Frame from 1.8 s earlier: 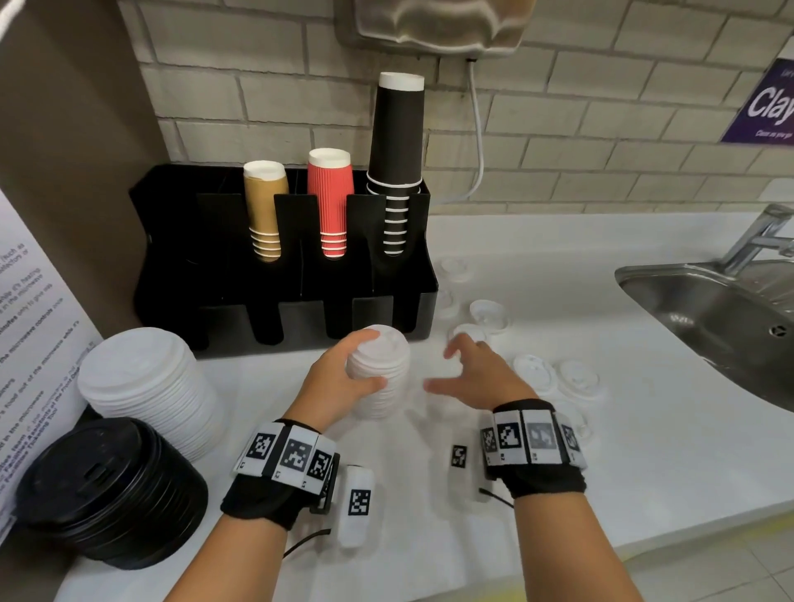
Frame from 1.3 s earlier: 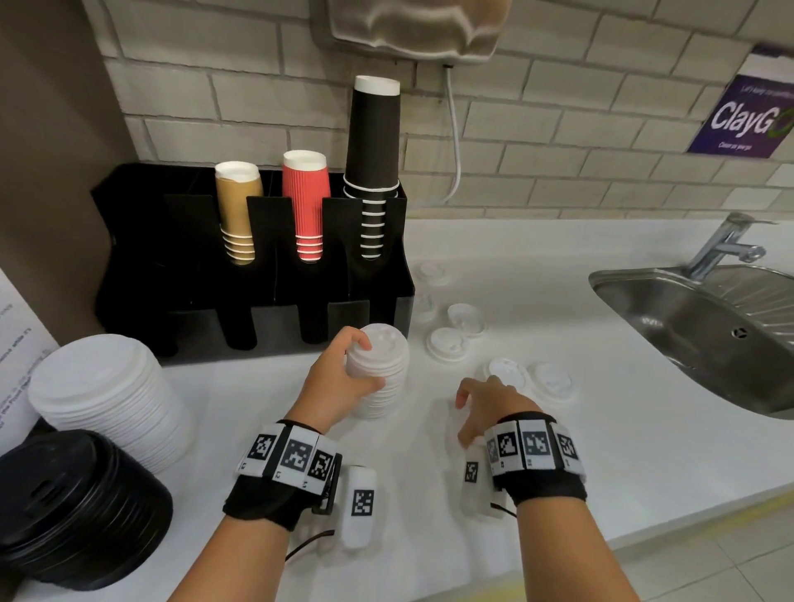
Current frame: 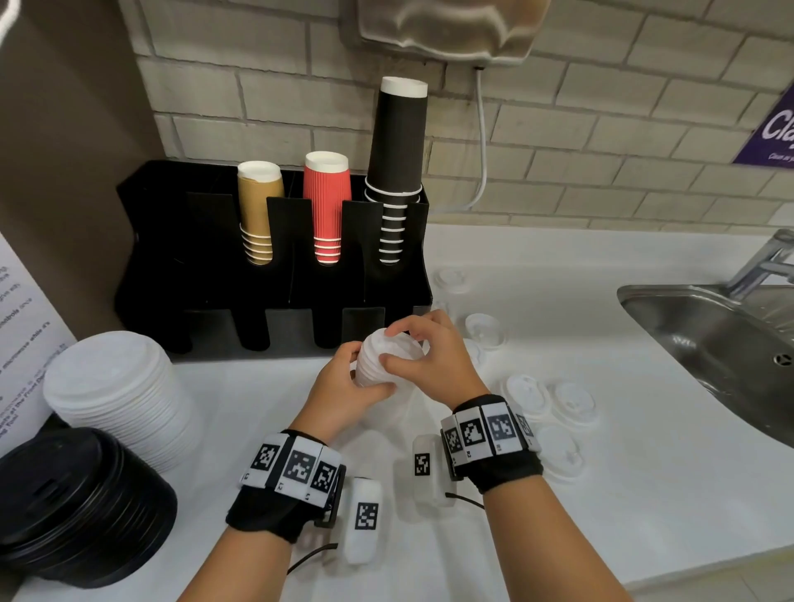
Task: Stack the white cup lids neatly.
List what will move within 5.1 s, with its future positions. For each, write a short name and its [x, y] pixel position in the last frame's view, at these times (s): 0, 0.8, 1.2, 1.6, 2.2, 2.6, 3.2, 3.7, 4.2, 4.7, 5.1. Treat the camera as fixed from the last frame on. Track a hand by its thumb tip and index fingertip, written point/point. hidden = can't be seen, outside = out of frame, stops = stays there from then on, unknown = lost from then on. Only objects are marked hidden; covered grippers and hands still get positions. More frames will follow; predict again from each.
small white cup lid: [473, 354] [473, 354] [473, 354] [473, 354] [473, 354] [473, 354] [473, 354] [473, 354] [457, 352] [457, 352] [447, 330]
small white cup lid: [525, 393] [525, 391] [434, 336] [392, 350] hidden hidden hidden hidden hidden hidden hidden
small white cup lid: hidden hidden hidden hidden [489, 397] [494, 397] [397, 345] [394, 351] hidden hidden hidden
left hand: [395, 384]/[371, 343] [394, 392]/[360, 337] [401, 386]/[370, 330] [398, 386]/[376, 338] [398, 391]/[354, 326] [406, 387]/[371, 328] [407, 384]/[376, 333] [404, 384]/[373, 337] [404, 388]/[357, 328] [406, 386]/[362, 328] [413, 383]/[369, 324]
right hand: [382, 360]/[384, 335] [500, 403]/[506, 371] [414, 358]/[429, 317] [373, 377]/[377, 325] [477, 388]/[493, 364] [497, 402]/[493, 372] [392, 344]/[394, 322] [383, 367]/[389, 338] [446, 365]/[466, 348] [455, 367]/[465, 342] [438, 318]/[439, 301]

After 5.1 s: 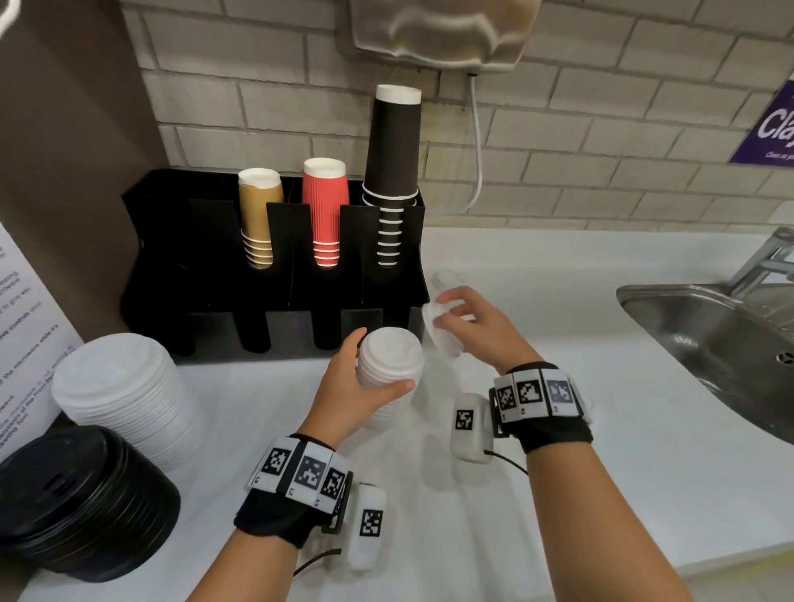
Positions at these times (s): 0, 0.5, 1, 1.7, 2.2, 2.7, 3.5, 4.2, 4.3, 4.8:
small white cup lid: [442, 329] [391, 344] hidden hidden hidden hidden hidden hidden hidden hidden
small white cup lid: [570, 398] [570, 398] [570, 398] [570, 398] [570, 398] [570, 398] [571, 393] [411, 331] [404, 335] [397, 338]
small white cup lid: [559, 448] [559, 448] [542, 428] [517, 399] [402, 338] [392, 341] hidden hidden hidden hidden
left hand: [409, 382]/[366, 326] [406, 379]/[379, 335] [404, 384]/[354, 324] [417, 380]/[381, 317] [411, 379]/[382, 330] [408, 378]/[380, 333] [414, 369]/[390, 317] [410, 375]/[383, 321] [410, 376]/[374, 315] [412, 372]/[362, 304]
right hand: [433, 318]/[434, 302] [375, 359]/[373, 330] [452, 373]/[476, 352] [492, 400]/[503, 379] [388, 341]/[392, 316] [378, 356]/[378, 323] [561, 392]/[559, 384] [409, 337]/[399, 312] [398, 345]/[388, 317] [385, 357]/[376, 319]

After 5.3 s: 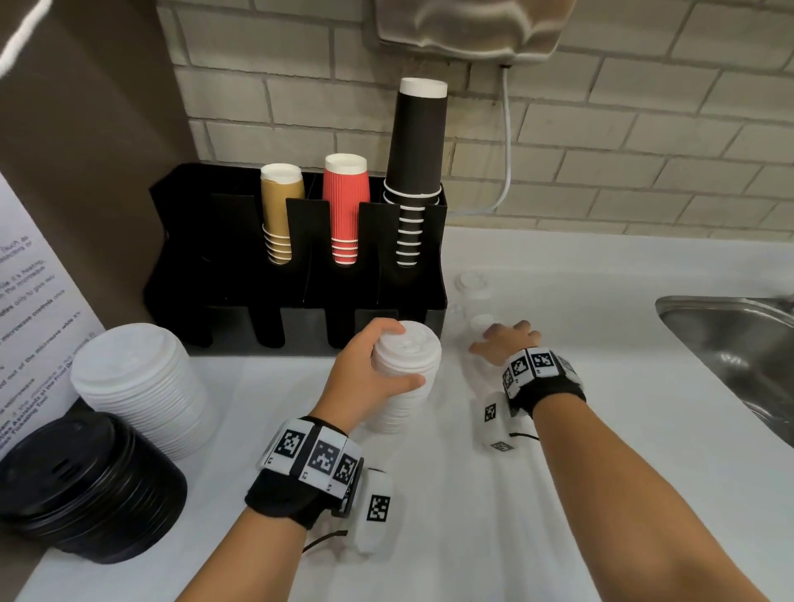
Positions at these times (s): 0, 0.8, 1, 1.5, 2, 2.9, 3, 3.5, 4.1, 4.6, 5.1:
small white cup lid: [455, 320] hidden hidden hidden hidden hidden hidden [452, 323] [490, 294] [415, 327] [410, 334]
small white cup lid: [489, 326] [437, 308] [428, 326] [404, 335] [405, 336] [408, 334] [407, 336] hidden hidden hidden hidden
left hand: [420, 380]/[404, 335] [431, 372]/[408, 337] [433, 373]/[409, 336] [429, 375]/[374, 308] [426, 371]/[403, 322] [424, 371]/[384, 300] [425, 371]/[393, 306] [420, 373]/[397, 339] [433, 370]/[393, 308] [435, 369]/[383, 290] [431, 371]/[397, 306]
right hand: [472, 349]/[489, 342] [452, 314]/[462, 306] [428, 340]/[443, 330] [397, 350]/[398, 318] [409, 357]/[407, 321] [407, 358]/[397, 311] [405, 360]/[394, 313] [444, 334]/[448, 318] [475, 291]/[488, 289] [416, 342]/[408, 308] [400, 357]/[394, 319]

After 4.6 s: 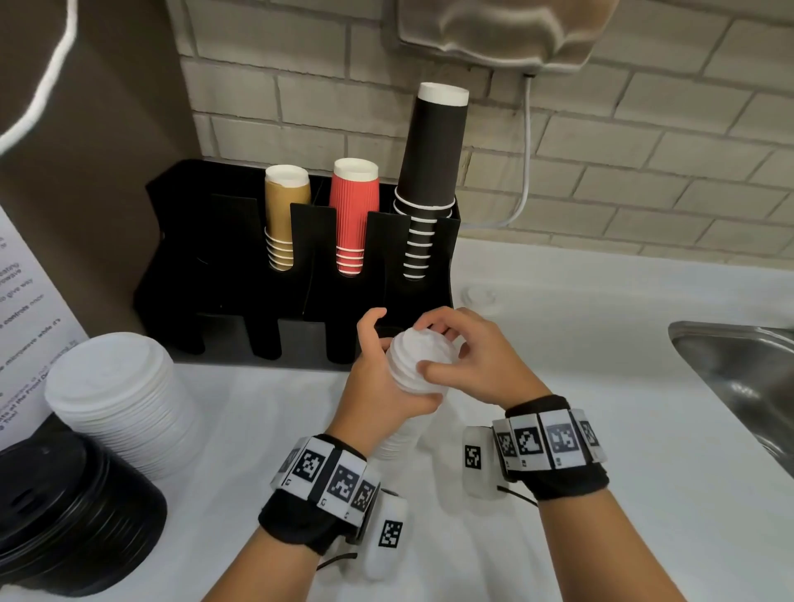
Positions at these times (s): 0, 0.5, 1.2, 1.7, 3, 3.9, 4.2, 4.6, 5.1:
stack of small white lids: [412, 392] [407, 396] [406, 389] [410, 391] [405, 392] [415, 382] [434, 371] [430, 372] [425, 371]
small white cup lid: [479, 297] [479, 297] [479, 297] hidden [413, 357] hidden hidden hidden hidden
left hand: [440, 396]/[388, 308] [435, 398]/[403, 326] [433, 400]/[411, 354] [435, 403]/[414, 355] [432, 402]/[381, 308] [389, 334]/[381, 358] [402, 335]/[397, 354] [336, 339]/[341, 349] [309, 347]/[315, 350]
right hand: [421, 368]/[415, 330] [403, 383]/[399, 341] [455, 347]/[480, 295] [452, 348]/[487, 322] [399, 386]/[401, 337] [442, 334]/[438, 342] [457, 321]/[448, 339] [428, 336]/[445, 290] [422, 354]/[434, 294]

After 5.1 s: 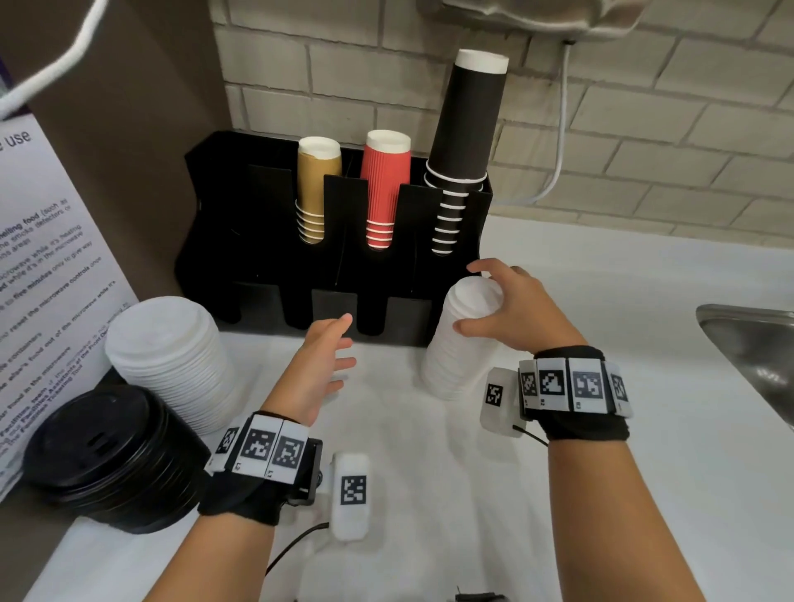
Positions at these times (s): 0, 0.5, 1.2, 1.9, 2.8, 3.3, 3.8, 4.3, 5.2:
stack of small white lids: [462, 338] [435, 331] stops
small bunch of white lids: [475, 299] [343, 310] [307, 322] [291, 260] [285, 300] [273, 301] stops
small bunch of white lids: hidden hidden hidden hidden hidden [459, 314] [459, 303] [316, 323] [293, 303]
left hand: [344, 315]/[348, 319] [310, 278]/[367, 280] [298, 286]/[340, 288] [262, 292]/[291, 295] [280, 317]/[308, 331] [297, 319]/[312, 328] [311, 319]/[324, 326] [292, 286]/[327, 270] [262, 284]/[300, 272]
right hand: [454, 324]/[467, 266] [324, 326]/[338, 255] [304, 360]/[316, 288] [294, 294]/[304, 233] [287, 297]/[292, 280] [435, 328]/[473, 298] [439, 314]/[477, 283] [307, 328]/[321, 274] [296, 334]/[288, 275]

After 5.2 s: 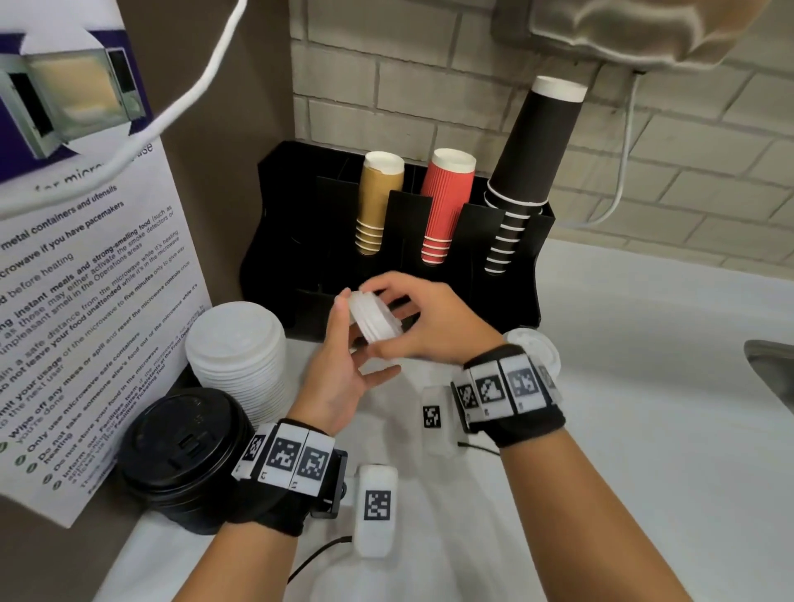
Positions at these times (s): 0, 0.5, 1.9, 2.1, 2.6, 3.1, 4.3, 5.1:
small bunch of white lids: [375, 319] [347, 294] [360, 303] [360, 303] [360, 303] [360, 303] hidden hidden
small bunch of white lids: hidden hidden [523, 341] [475, 325] [412, 339] [397, 307] [348, 300] [346, 306]
left hand: [342, 298]/[371, 286] [327, 321]/[362, 336] [364, 326]/[390, 341] [392, 323]/[403, 321] [387, 323]/[402, 300] [359, 308]/[380, 305] [354, 340]/[380, 357] [352, 342]/[376, 355]
right hand: [367, 349]/[360, 289] [354, 319]/[347, 266] [493, 358]/[536, 325] [446, 348]/[480, 307] [401, 366]/[405, 305] [387, 337]/[389, 278] [351, 316]/[349, 275] [348, 316]/[339, 274]

